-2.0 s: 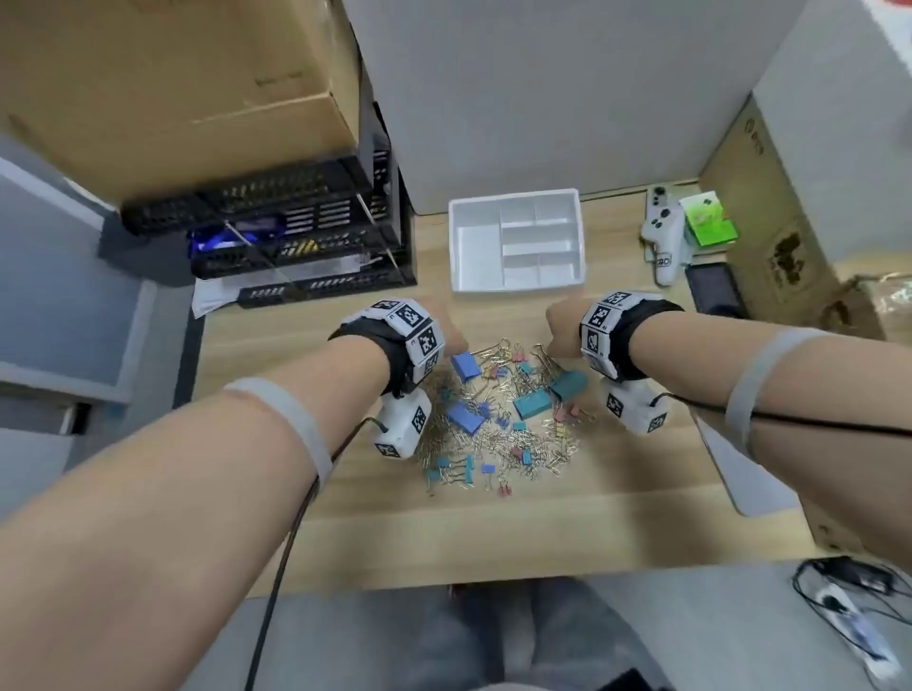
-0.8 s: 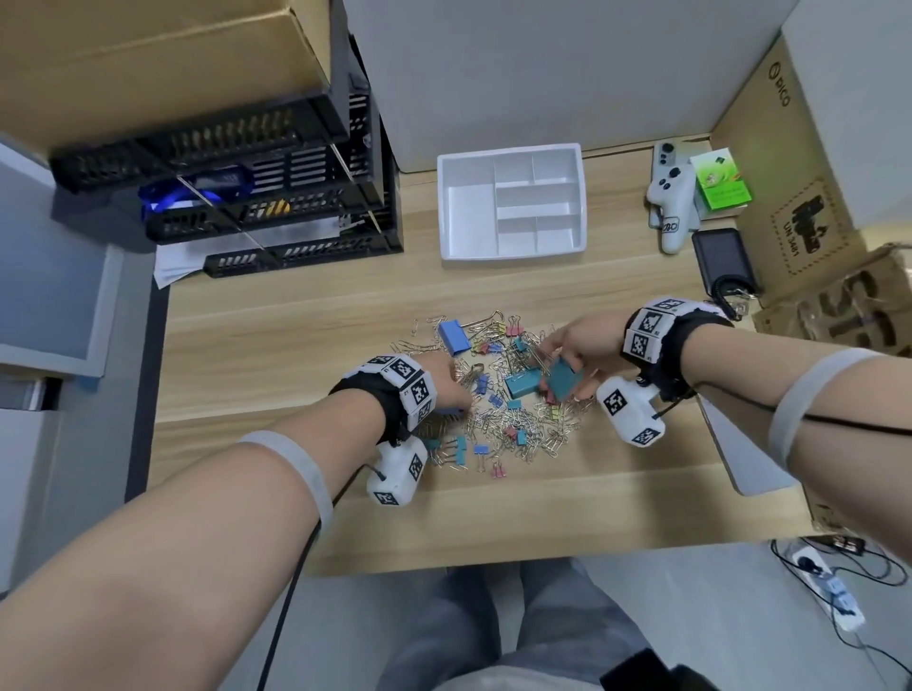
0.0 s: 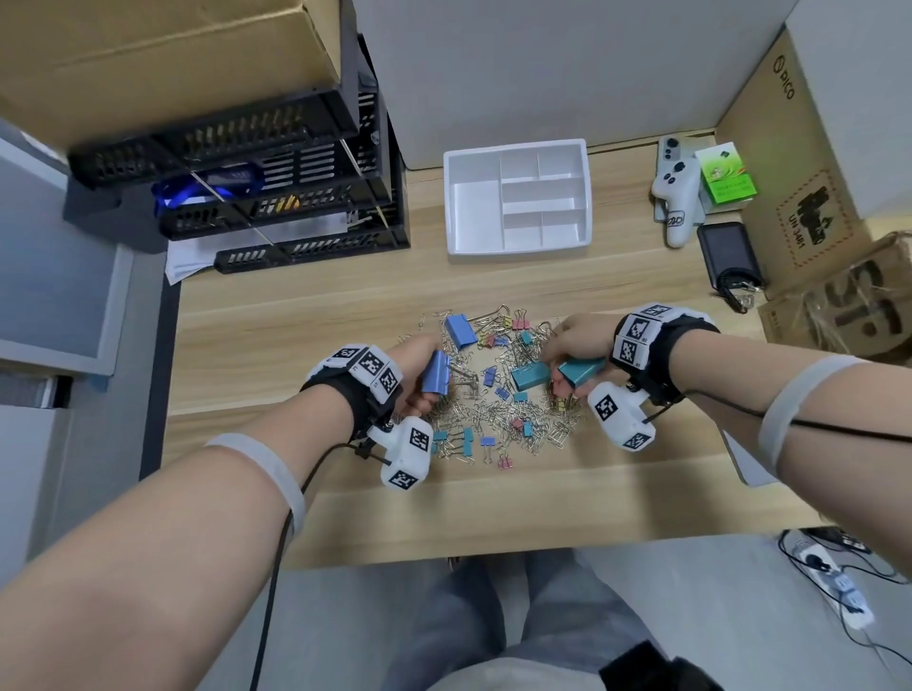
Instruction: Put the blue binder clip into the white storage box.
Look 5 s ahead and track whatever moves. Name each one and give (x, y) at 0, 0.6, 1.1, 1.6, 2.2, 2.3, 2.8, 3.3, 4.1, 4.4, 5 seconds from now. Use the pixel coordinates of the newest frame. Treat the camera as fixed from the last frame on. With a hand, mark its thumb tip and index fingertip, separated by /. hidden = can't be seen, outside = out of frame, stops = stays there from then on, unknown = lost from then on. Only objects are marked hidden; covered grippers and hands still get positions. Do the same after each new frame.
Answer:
large blue binder clip: (436, 373) (453, 378) (462, 396) (435, 388) (441, 384) (442, 383) (446, 380) (440, 379) hidden hidden hidden
large blue binder clip: (460, 329) (460, 329) (460, 329) (460, 329) (460, 329) (460, 329) (460, 329) (460, 329) (453, 330) (452, 331) (469, 292)
large cyan binder clip: (579, 370) (544, 381) (559, 373) (563, 380) (567, 388) (567, 389) (562, 376) (553, 376) hidden hidden (524, 308)
large cyan binder clip: (530, 375) (527, 376) (525, 377) (521, 378) (528, 374) (530, 379) (517, 384) (502, 381) (386, 397) (372, 404) (411, 375)
left hand: (440, 353)/(446, 378) (449, 363)/(474, 396) (481, 387)/(471, 385) (456, 378)/(444, 375) (446, 352)/(448, 369) (450, 354)/(452, 367) (500, 350)/(482, 372) (487, 345)/(471, 362) (408, 337)/(402, 358) (392, 345)/(382, 381) (449, 334)/(434, 346)
right hand: (545, 365)/(552, 373) (503, 371)/(509, 372) (528, 353)/(534, 353) (526, 367)/(550, 357) (524, 386)/(545, 364) (529, 383)/(543, 369) (526, 376)/(524, 387) (500, 379)/(508, 382) (465, 336)/(451, 309) (465, 346)/(455, 321) (480, 307)/(460, 293)

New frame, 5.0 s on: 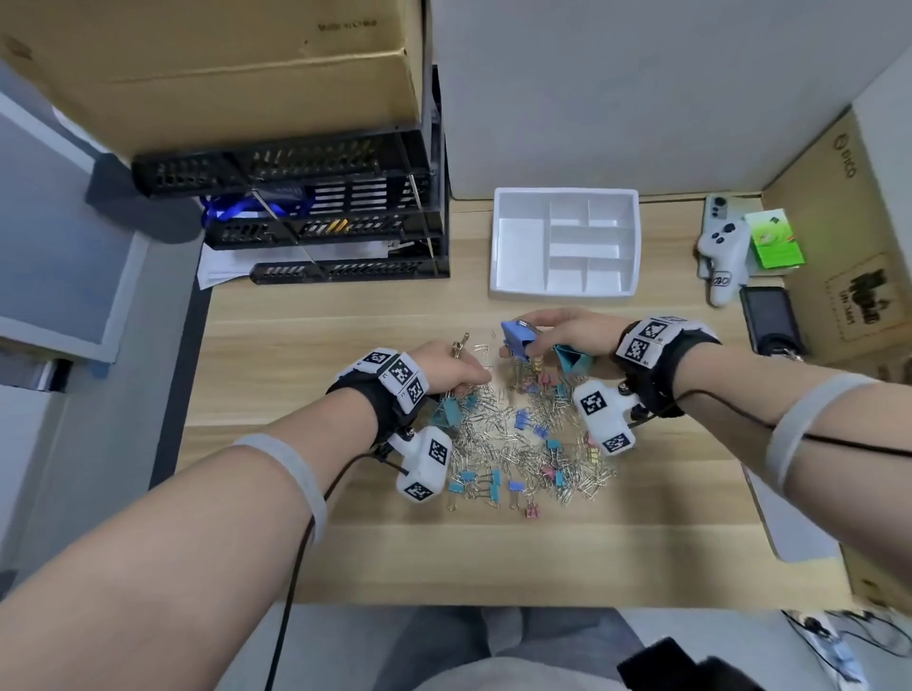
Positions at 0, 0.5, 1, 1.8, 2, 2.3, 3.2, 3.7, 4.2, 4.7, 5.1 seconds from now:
large blue binder clip: (519, 338) (523, 337) (525, 354) (565, 374) (566, 339) (560, 274) (578, 236) stops
large cyan binder clip: (573, 359) (581, 360) (573, 386) (595, 373) (607, 323) (611, 251) (606, 243) (604, 246) (607, 237) stops
large cyan binder clip: (447, 413) (463, 425) (452, 428) (483, 377) (486, 352) (486, 291) hidden hidden hidden (563, 278) (631, 273)
left hand: (492, 376)/(475, 387) (508, 381)/(488, 400) (497, 389)/(491, 390) (537, 347)/(524, 348) (542, 324)/(527, 321) (543, 262)/(530, 257) (581, 195)/(573, 203) (574, 204)/(567, 207) (573, 192)/(568, 202) (583, 208)/(583, 230) (570, 195)/(568, 221)
right hand: (529, 353)/(508, 336) (540, 351)/(512, 332) (528, 371)/(530, 364) (549, 349)/(558, 347) (589, 263)/(599, 294) (626, 209)/(617, 219) (622, 205)/(612, 207) (614, 200)/(614, 199) (613, 207)/(614, 195) (569, 254)/(568, 246) (632, 261)/(640, 257)

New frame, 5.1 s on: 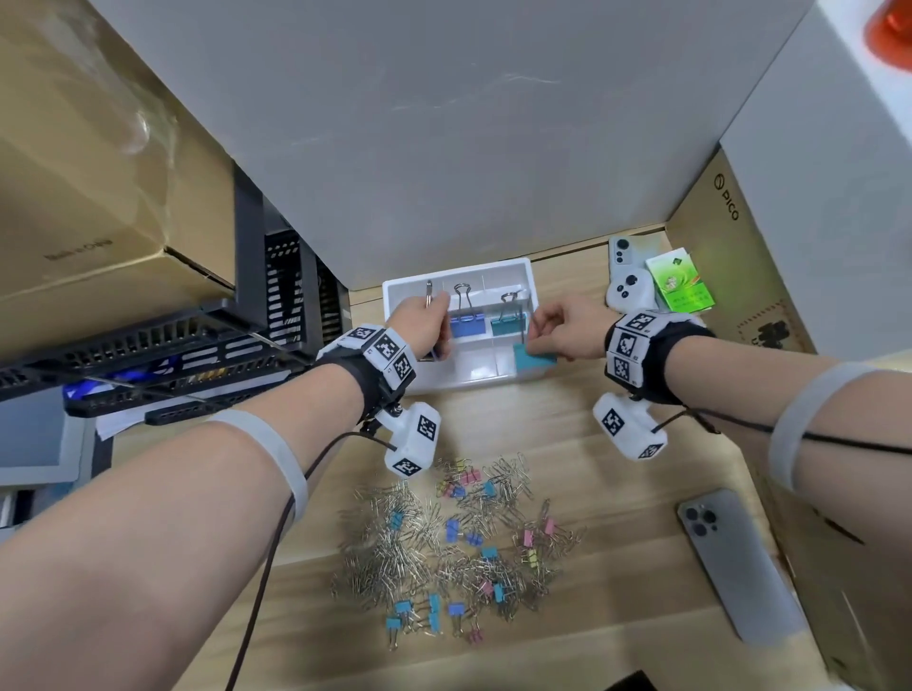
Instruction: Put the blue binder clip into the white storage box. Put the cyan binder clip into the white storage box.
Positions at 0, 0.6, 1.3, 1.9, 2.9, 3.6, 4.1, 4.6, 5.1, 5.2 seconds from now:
large blue binder clip: (430, 353) (473, 325) (473, 331) stops
large cyan binder clip: (533, 356) (506, 325) stops
left hand: (447, 294)/(449, 323) (463, 308)/(474, 308) (464, 308)/(472, 313) (462, 295)/(459, 281) (437, 332)/(430, 328) (387, 489)/(389, 484) (386, 531)/(398, 509) (406, 531)/(404, 537) (376, 543)/(388, 532) (365, 554)/(390, 542)
right hand: (528, 349)/(534, 344) (514, 311)/(510, 311) (512, 292)/(509, 289) (504, 284)/(498, 267) (527, 304)/(523, 279) (496, 476)/(485, 471) (493, 497)/(490, 496) (501, 511)/(499, 512) (496, 508)/(491, 526) (498, 524)/(486, 535)

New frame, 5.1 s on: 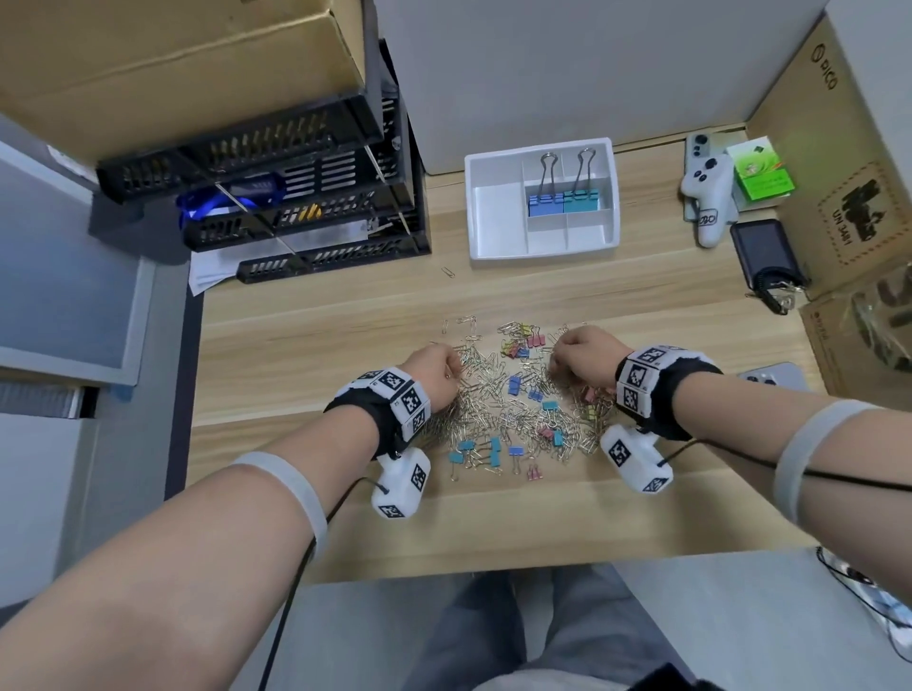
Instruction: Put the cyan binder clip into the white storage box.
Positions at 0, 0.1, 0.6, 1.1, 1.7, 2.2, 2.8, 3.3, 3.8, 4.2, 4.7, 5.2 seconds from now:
bunch of small cyan binder clips: hidden hidden hidden (561, 426) hidden hidden hidden (598, 414) hidden hidden hidden hidden
left hand: (450, 380)/(460, 373) (439, 388)/(460, 384) (467, 470)/(450, 454) (459, 463)/(444, 457) (460, 420)/(449, 429) (470, 438)/(472, 426) (494, 448)/(486, 431) (506, 444)/(491, 436) (492, 423)/(481, 419) (487, 473)/(488, 456) (498, 471)/(486, 453) (497, 465)/(490, 456)
right hand: (565, 356)/(559, 372) (566, 369)/(556, 372) (552, 441)/(554, 420) (558, 438)/(562, 424) (565, 375)/(568, 390) (557, 396)/(566, 399) (539, 392)/(563, 397) (584, 404)/(587, 419) (562, 462)/(563, 451) (553, 471)/(557, 457) (573, 420)/(600, 431) (571, 422)/(593, 428)

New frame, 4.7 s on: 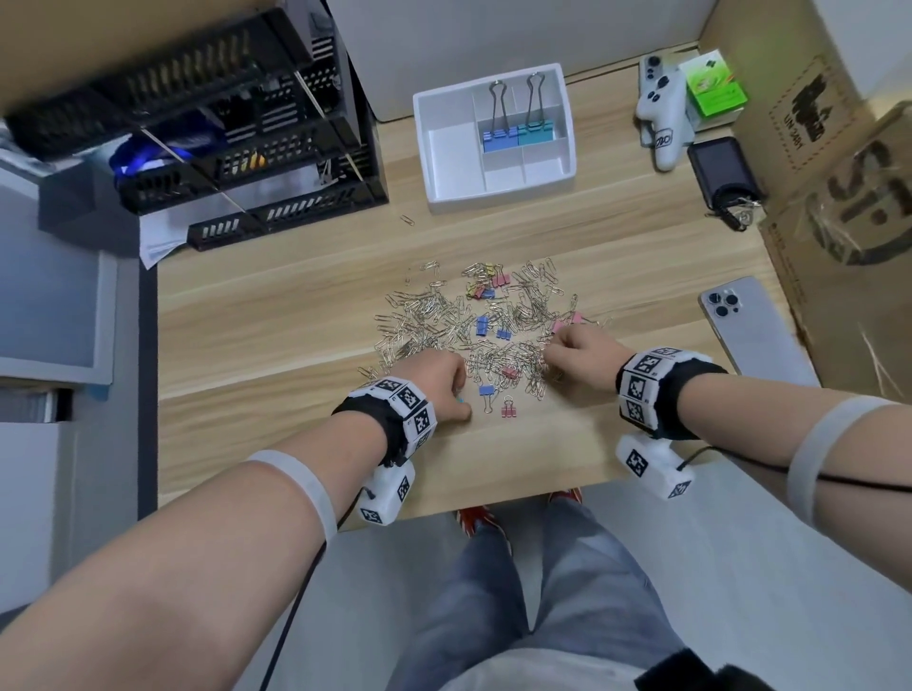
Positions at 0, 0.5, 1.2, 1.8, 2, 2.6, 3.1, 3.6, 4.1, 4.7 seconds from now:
bunch of small cyan binder clips: hidden hidden hidden (427, 393) (428, 384) (471, 333) (493, 273) (509, 236) (554, 221) (539, 238)
left hand: (470, 411)/(456, 395) (469, 406)/(461, 398) (396, 368)/(381, 382) (368, 395)/(336, 419) (369, 397)/(339, 419) (435, 282)/(417, 306) (495, 215)/(487, 245) (498, 173)/(505, 185) (479, 282)/(478, 274) (495, 288)/(483, 290)
right hand: (540, 353)/(565, 359) (538, 355)/(559, 357) (463, 345)/(462, 361) (418, 394)/(438, 376) (421, 390)/(440, 381) (448, 313)/(453, 326) (476, 250)/(462, 260) (491, 220)/(487, 217) (531, 204)/(540, 207) (517, 217)/(519, 226)

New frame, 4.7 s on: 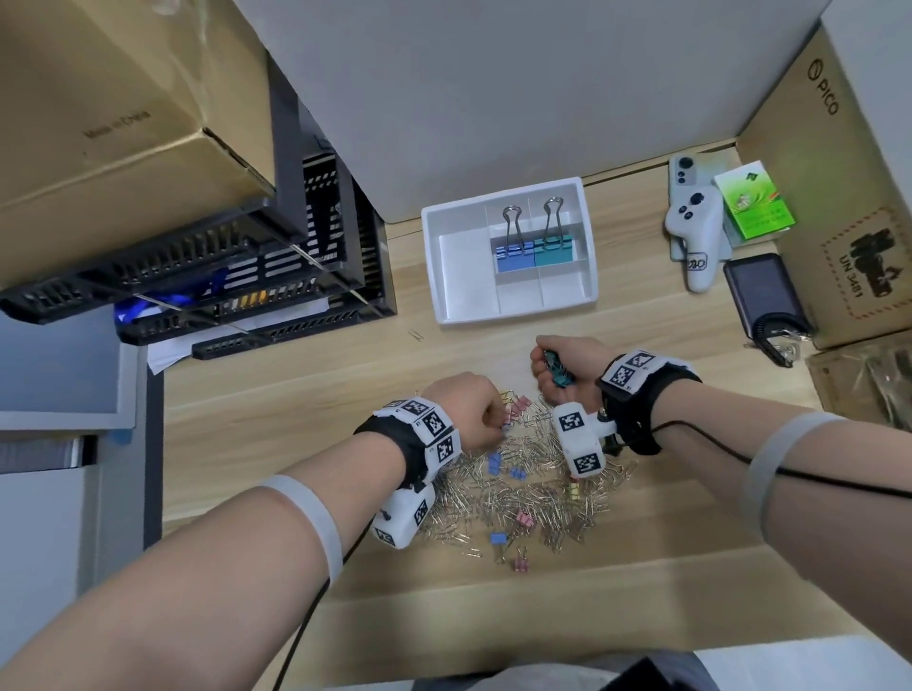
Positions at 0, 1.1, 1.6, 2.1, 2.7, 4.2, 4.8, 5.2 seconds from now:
bunch of small cyan binder clips: (557, 369) (553, 212) (521, 193) (515, 216) (510, 239) stops
left hand: (508, 435)/(495, 437) (453, 306)/(445, 283) (444, 299)/(439, 263) (442, 291)/(440, 299) (444, 292)/(440, 293) (451, 329)/(436, 316) (446, 327)/(430, 299) (446, 329)/(437, 311)
right hand: (534, 341)/(535, 357) (545, 181)/(528, 195) (502, 172)/(504, 186) (509, 210)/(505, 205) (509, 259)/(523, 238) (449, 308)/(448, 315) (461, 292)/(454, 272) (465, 305)/(460, 307)

